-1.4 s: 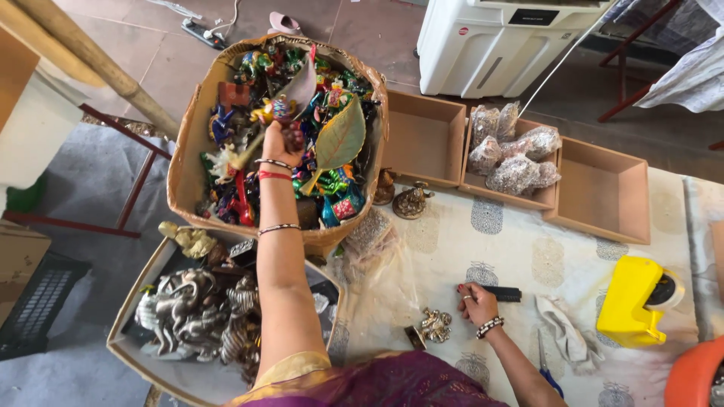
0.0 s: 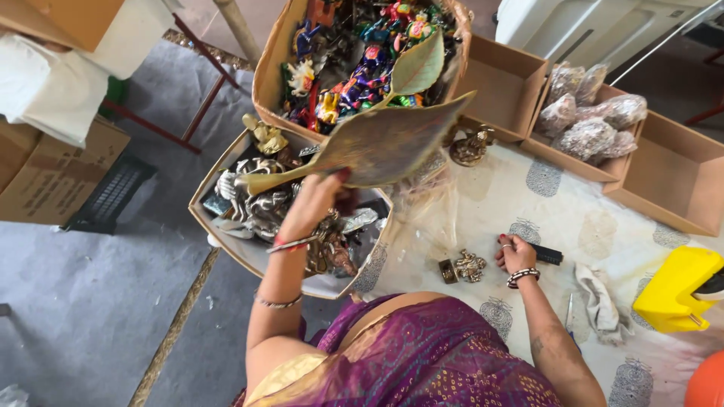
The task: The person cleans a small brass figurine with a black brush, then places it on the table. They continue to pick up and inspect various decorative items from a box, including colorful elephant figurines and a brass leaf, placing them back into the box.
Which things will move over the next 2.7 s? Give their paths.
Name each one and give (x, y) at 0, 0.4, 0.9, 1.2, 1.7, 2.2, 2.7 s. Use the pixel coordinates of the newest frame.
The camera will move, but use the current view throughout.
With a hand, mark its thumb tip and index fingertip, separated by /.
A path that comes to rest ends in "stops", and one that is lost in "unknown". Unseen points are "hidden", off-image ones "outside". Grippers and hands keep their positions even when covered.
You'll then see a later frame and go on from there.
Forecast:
dark brass leaf with stem: (379, 145) (202, 179) (180, 175) (202, 179) (193, 199) (216, 166) (207, 178)
left hand: (342, 171)/(350, 180) (175, 185)/(178, 215) (147, 181)/(146, 189) (181, 191)/(183, 190) (175, 210)/(174, 202) (190, 180)/(190, 170) (182, 187)/(172, 180)

